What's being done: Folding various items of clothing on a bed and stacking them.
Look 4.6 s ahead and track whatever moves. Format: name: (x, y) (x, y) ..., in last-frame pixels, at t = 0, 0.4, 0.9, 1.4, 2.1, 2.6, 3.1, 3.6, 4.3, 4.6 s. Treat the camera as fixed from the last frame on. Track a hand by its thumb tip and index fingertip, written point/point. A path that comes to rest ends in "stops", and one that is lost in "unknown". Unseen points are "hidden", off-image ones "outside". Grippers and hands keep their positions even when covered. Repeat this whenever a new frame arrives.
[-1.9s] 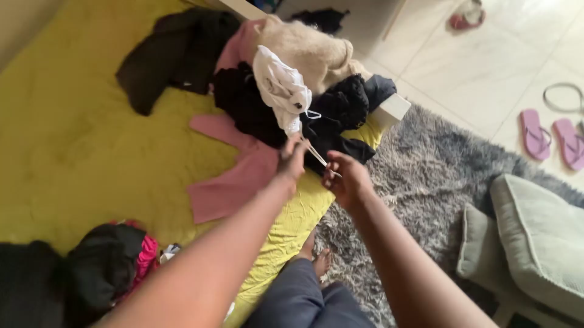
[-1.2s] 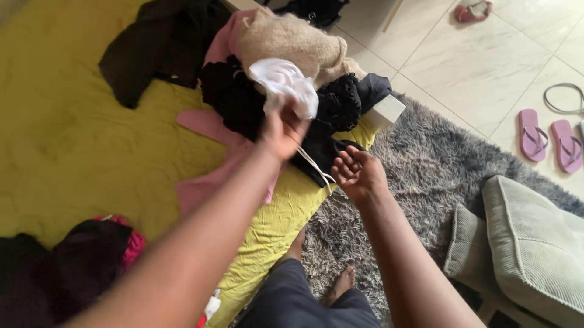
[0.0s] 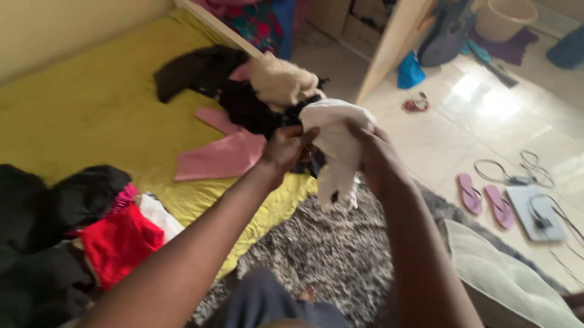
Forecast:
white top with strings: (338, 141) (254, 124) (162, 132) (182, 147) (55, 153) (118, 160) (138, 146) (163, 164) (158, 137) (128, 126)
left hand: (320, 132)/(321, 137) (189, 102)/(214, 100) (77, 128)/(115, 115) (164, 165)/(186, 158) outside/(51, 93) (40, 78)/(109, 110) (95, 97)/(110, 96) (169, 162)/(176, 126) (118, 105)/(103, 40) (76, 73)/(80, 31)
right hand: (353, 123)/(343, 122) (302, 120)/(300, 105) (213, 114)/(244, 75) (188, 126)/(226, 86) (136, 197)/(151, 166) (142, 127)/(151, 115) (177, 124)/(182, 85) (131, 138)/(146, 81) (183, 143)/(211, 75) (141, 162)/(177, 103)

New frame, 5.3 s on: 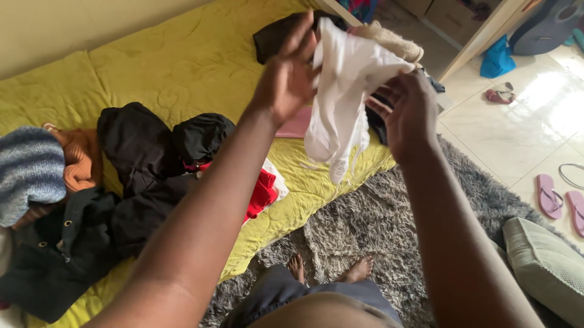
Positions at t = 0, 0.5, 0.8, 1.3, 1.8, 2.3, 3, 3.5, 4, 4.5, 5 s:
white top with strings: (347, 87) (366, 142) (356, 129) (345, 88) (365, 132) (336, 149) (384, 98) (406, 77) (359, 93) (354, 83) (348, 93)
left hand: (306, 39)/(309, 4) (341, 110)/(348, 98) (332, 80)/(327, 77) (311, 35)/(317, 42) (301, 70)/(307, 66) (308, 104)/(315, 88) (297, 101)/(322, 105) (336, 94)/(370, 105) (323, 63)/(345, 65) (332, 32)/(358, 40) (305, 49)/(337, 66)
right hand: (405, 72)/(391, 73) (419, 89)/(422, 78) (399, 111)/(409, 83) (410, 62)/(408, 67) (387, 40)/(388, 41) (388, 105)/(369, 104) (420, 97)/(392, 83) (413, 83)/(403, 66) (386, 105)/(375, 86) (423, 77)/(392, 79) (392, 84)/(371, 71)

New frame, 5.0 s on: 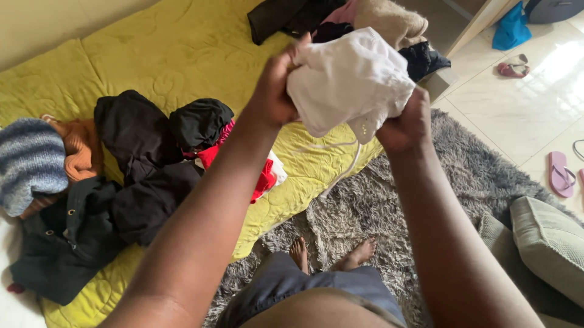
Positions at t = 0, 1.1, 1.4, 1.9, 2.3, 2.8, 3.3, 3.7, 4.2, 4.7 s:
white top with strings: (351, 82) (334, 85) (361, 81) (377, 105) (376, 92) (359, 110) (353, 106) (360, 108) (359, 118) (352, 103)
left hand: (305, 36)/(339, 53) (302, 56)/(327, 56) (327, 55)/(359, 54) (370, 74)/(380, 76) (361, 83)/(351, 76) (329, 81)/(337, 94) (322, 66)/(342, 70) (332, 69)/(361, 73) (355, 100)/(358, 96) (334, 86)/(343, 84)
right hand: (399, 72)/(376, 57) (392, 102)/(405, 86) (413, 70)/(357, 58) (409, 114)/(384, 96) (407, 99)/(394, 69) (380, 120)/(388, 90) (375, 126)/(383, 97) (400, 108)/(377, 93) (366, 120)/(373, 94) (366, 108)/(369, 81)

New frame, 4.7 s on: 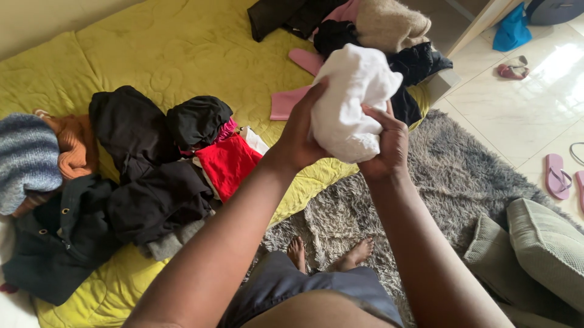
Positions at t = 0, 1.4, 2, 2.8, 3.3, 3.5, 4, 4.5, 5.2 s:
white top with strings: (352, 102) (262, 145) (233, 165) (230, 162) (224, 150) (221, 149) (238, 147) stops
black and magenta folded clothes bundle: (199, 122) (199, 122) (199, 122) (199, 122) (199, 122) (199, 122) (199, 122) (168, 73) (179, 81)
left hand: (334, 85)/(343, 83) (232, 138)/(241, 151) (193, 170)/(205, 165) (198, 159)/(199, 166) (205, 150)/(182, 146) (206, 148)/(185, 149) (185, 114)/(185, 121) (183, 103)/(187, 118) (185, 106)/(189, 109)
right hand: (367, 108)/(369, 80) (265, 120)/(255, 131) (242, 137)/(234, 142) (226, 141)/(228, 141) (229, 148)/(215, 129) (220, 153)/(213, 134) (217, 100)/(230, 91) (200, 89)/(210, 95) (207, 91)/(206, 95)

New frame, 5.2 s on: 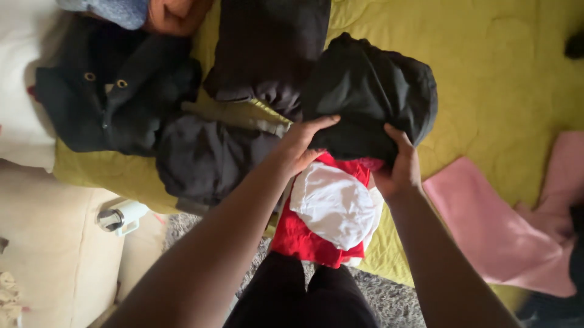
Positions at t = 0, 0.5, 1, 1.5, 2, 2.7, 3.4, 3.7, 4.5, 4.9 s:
black and magenta folded clothes bundle: (370, 100) (360, 191) (319, 211) (358, 214) (362, 189) (341, 220) (349, 202) (375, 147) (399, 38) (392, 40)
red and white folded clothes stack: (306, 239) (306, 239) (306, 239) (320, 248) (324, 231) (312, 265) (308, 249) (326, 200) (354, 100) (362, 102)
left hand: (334, 120)/(336, 114) (318, 219)/(315, 189) (294, 229)/(284, 207) (333, 214)/(314, 190) (337, 188)/(316, 172) (311, 225)/(306, 205) (317, 201)/(310, 174) (343, 141)/(340, 131) (363, 20)/(354, 19) (345, 45)/(325, 43)
right hand: (389, 128)/(380, 118) (385, 232)/(377, 212) (344, 241)/(373, 222) (387, 232)/(386, 210) (390, 209)/(373, 195) (371, 236)/(372, 217) (383, 218)/(370, 205) (411, 161)/(392, 154) (435, 39)/(421, 39) (458, 61)/(460, 57)

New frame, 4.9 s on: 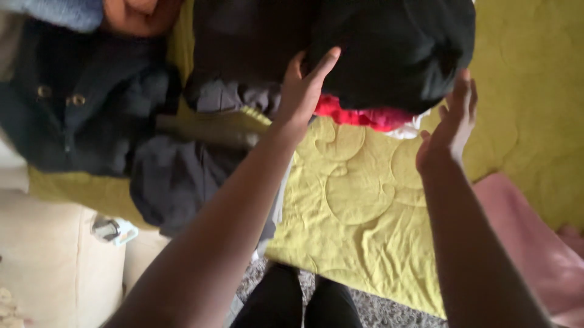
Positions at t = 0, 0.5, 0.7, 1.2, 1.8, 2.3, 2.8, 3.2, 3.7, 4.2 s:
black and magenta folded clothes bundle: (392, 50) (365, 33) stops
red and white folded clothes stack: (356, 117) (333, 93) stops
black and grey folded clothes stack: (187, 182) (187, 182) (187, 182) (187, 182) (191, 159) (204, 135) (207, 146) (199, 145) (169, 166) (169, 166)
left hand: (335, 52)/(317, 47) (275, 164)/(274, 152) (244, 196)/(252, 186) (134, 171)/(131, 161) (145, 146)/(160, 143) (156, 135)/(177, 126) (168, 125)/(167, 130) (159, 133)/(148, 115) (180, 189)/(190, 162) (260, 315)/(267, 294)
right hand: (464, 80)/(468, 76) (358, 190)/(360, 181) (317, 207)/(318, 198) (246, 187)/(255, 177) (218, 158)/(252, 155) (231, 144)/(249, 134) (227, 143)/(247, 139) (229, 155)/(274, 145) (207, 258)/(248, 225) outside

